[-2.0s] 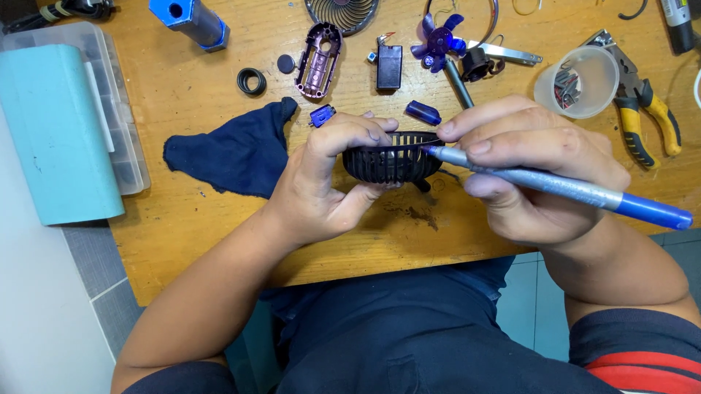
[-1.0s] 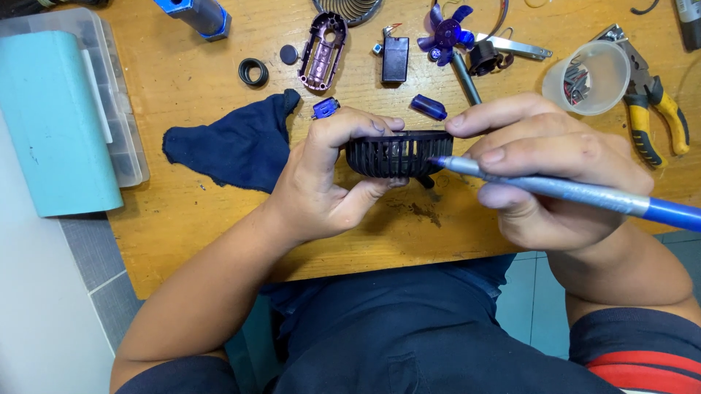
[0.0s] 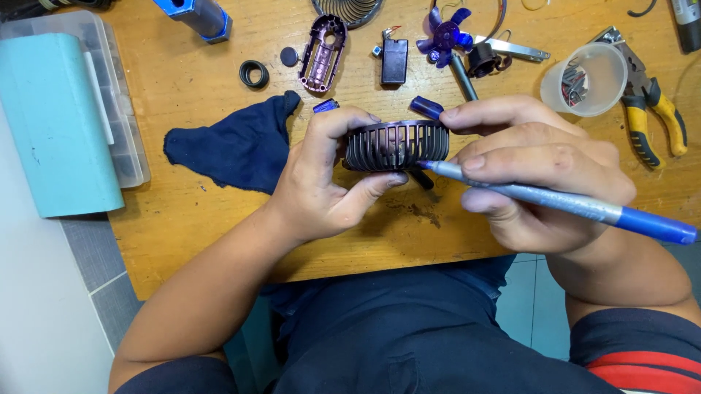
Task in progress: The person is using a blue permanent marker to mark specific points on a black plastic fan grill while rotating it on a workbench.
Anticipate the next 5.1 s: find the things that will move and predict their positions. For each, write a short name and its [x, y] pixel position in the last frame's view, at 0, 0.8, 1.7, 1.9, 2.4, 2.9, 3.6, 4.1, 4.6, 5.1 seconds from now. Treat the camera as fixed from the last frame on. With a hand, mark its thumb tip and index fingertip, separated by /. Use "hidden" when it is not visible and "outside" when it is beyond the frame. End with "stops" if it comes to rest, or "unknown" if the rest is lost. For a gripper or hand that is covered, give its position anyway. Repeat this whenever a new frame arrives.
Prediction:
black plastic fan grill: [398, 147] [396, 142] [394, 138] [394, 136] [396, 138] [393, 136] [392, 133] [394, 134] [397, 138] [399, 141]
blue and silver permanent marker: [556, 200] [542, 203] [539, 202] [527, 204] [545, 199] [523, 209] [519, 208] [524, 211] [544, 207] [565, 195]
left hand: [395, 178]/[367, 122] [395, 178]/[366, 116] [399, 177]/[361, 111] [398, 176]/[361, 110] [399, 179]/[365, 109] [398, 175]/[360, 106] [398, 172]/[360, 105] [398, 173]/[360, 106] [399, 177]/[365, 108] [397, 180]/[366, 112]
right hand: [467, 199]/[468, 166] [459, 201]/[458, 171] [457, 195]/[462, 165] [449, 202]/[451, 170] [463, 188]/[471, 158] [444, 201]/[444, 171] [446, 200]/[448, 169] [448, 200]/[450, 171] [462, 194]/[470, 164] [481, 185]/[489, 155]

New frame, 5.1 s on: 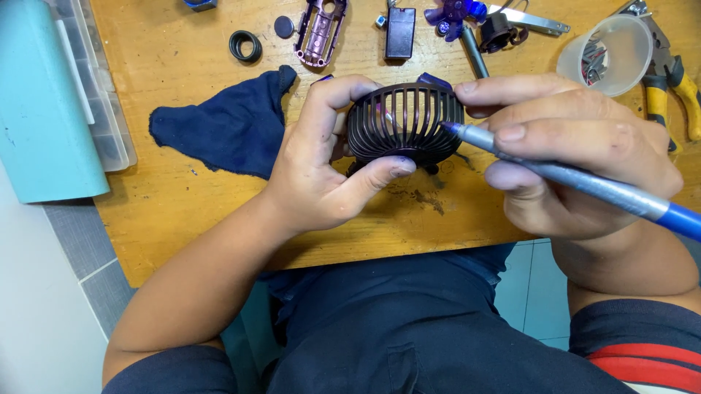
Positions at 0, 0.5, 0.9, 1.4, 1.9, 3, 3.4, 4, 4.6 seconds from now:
black plastic fan grill: [405, 123] [407, 130] [408, 136] stops
blue and silver permanent marker: [592, 184] [594, 188] [595, 194] [596, 186] [583, 199] [588, 187] [600, 179] [595, 177] [592, 194]
left hand: [402, 165]/[369, 89] [402, 169]/[373, 95] [402, 172]/[374, 103] [399, 170]/[375, 111] [400, 170]/[376, 118] [401, 170]/[378, 117] [400, 173]/[368, 118] stops
right hand: [496, 172]/[506, 139] [495, 172]/[508, 144] [503, 189]/[508, 159] [494, 172]/[504, 146] [483, 188]/[495, 165] [485, 173]/[497, 148] [503, 170]/[512, 140] [496, 164]/[508, 137] [498, 184]/[505, 154]

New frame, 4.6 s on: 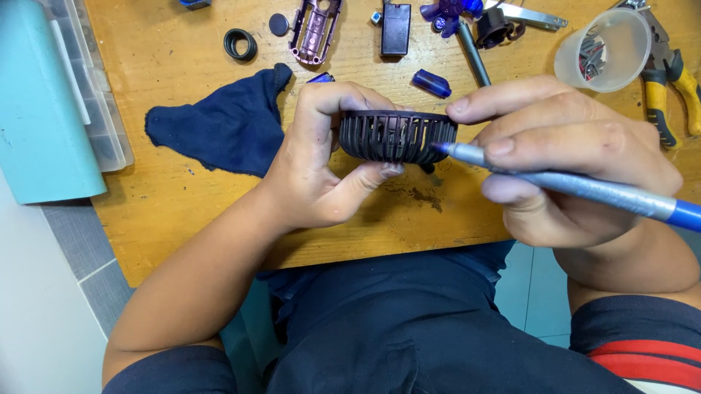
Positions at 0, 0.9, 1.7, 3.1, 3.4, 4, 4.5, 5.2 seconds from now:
black plastic fan grill: [399, 137] [397, 129] [395, 122] [392, 115] [390, 115] [392, 113] [388, 118] [390, 121]
blue and silver permanent marker: [587, 189] [593, 190] [574, 186] [560, 172] [557, 173] [550, 173] [539, 175] [538, 180]
left hand: [395, 166]/[362, 112] [396, 166]/[361, 103] [394, 159]/[353, 99] [394, 149]/[360, 98] [396, 150]/[360, 98] [396, 143]/[367, 88] [391, 143]/[371, 85] [395, 148]/[376, 88]
right hand: [493, 180]/[499, 150] [496, 178]/[505, 147] [483, 178]/[488, 147] [470, 160]/[477, 130] [464, 162]/[470, 131] [456, 166]/[461, 132] [447, 167]/[452, 136] [447, 166]/[454, 134]

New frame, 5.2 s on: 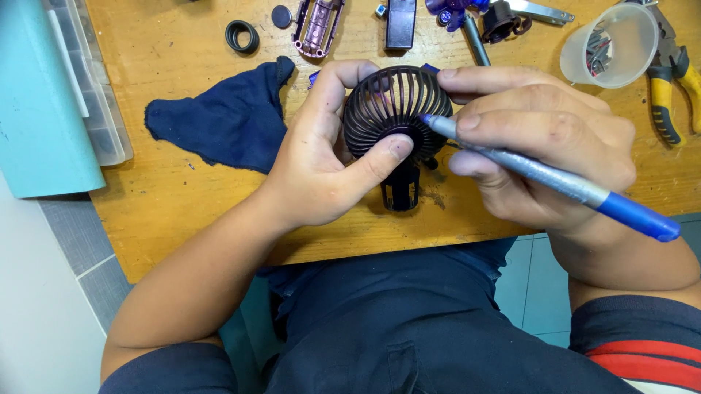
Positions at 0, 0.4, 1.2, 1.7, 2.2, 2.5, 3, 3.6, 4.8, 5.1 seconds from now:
black plastic fan grill: [398, 115] [395, 115] [395, 117] [401, 123] [402, 123] [402, 127] [405, 134] [405, 139] stops
blue and silver permanent marker: [549, 176] [540, 185] [564, 180] [581, 185] [572, 187] [579, 189] [584, 200] [586, 200] [588, 190] [591, 177]
left hand: [402, 143]/[382, 81] [399, 142]/[381, 78] [398, 149]/[380, 81] [401, 158]/[383, 89] [399, 157]/[384, 89] [397, 161]/[385, 93] [403, 164]/[389, 114] [402, 159]/[398, 113] stops
right hand: [455, 162]/[463, 129] [445, 164]/[457, 139] [463, 158]/[478, 131] [488, 179]/[494, 147] [476, 179]/[487, 147] [480, 182]/[492, 150] [484, 197]/[491, 170] [489, 192]/[497, 165] [486, 189]/[496, 156] [488, 170]/[500, 141]

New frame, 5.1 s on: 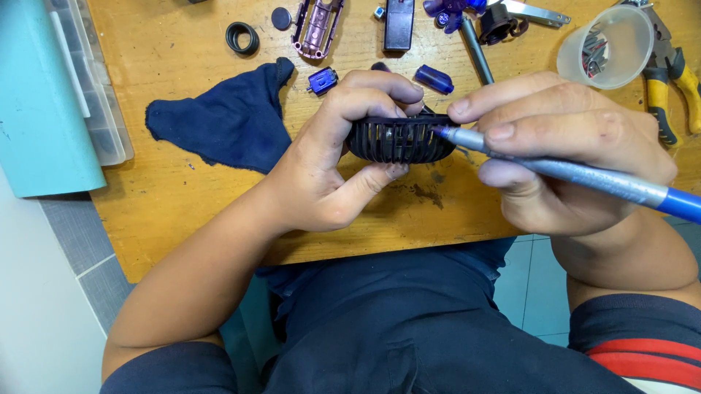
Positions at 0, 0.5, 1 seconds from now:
blue and silver permanent marker: [584, 175] [602, 168] [591, 177]
right hand: [484, 169]/[496, 140] [508, 170]/[512, 137] [491, 173]/[499, 144]

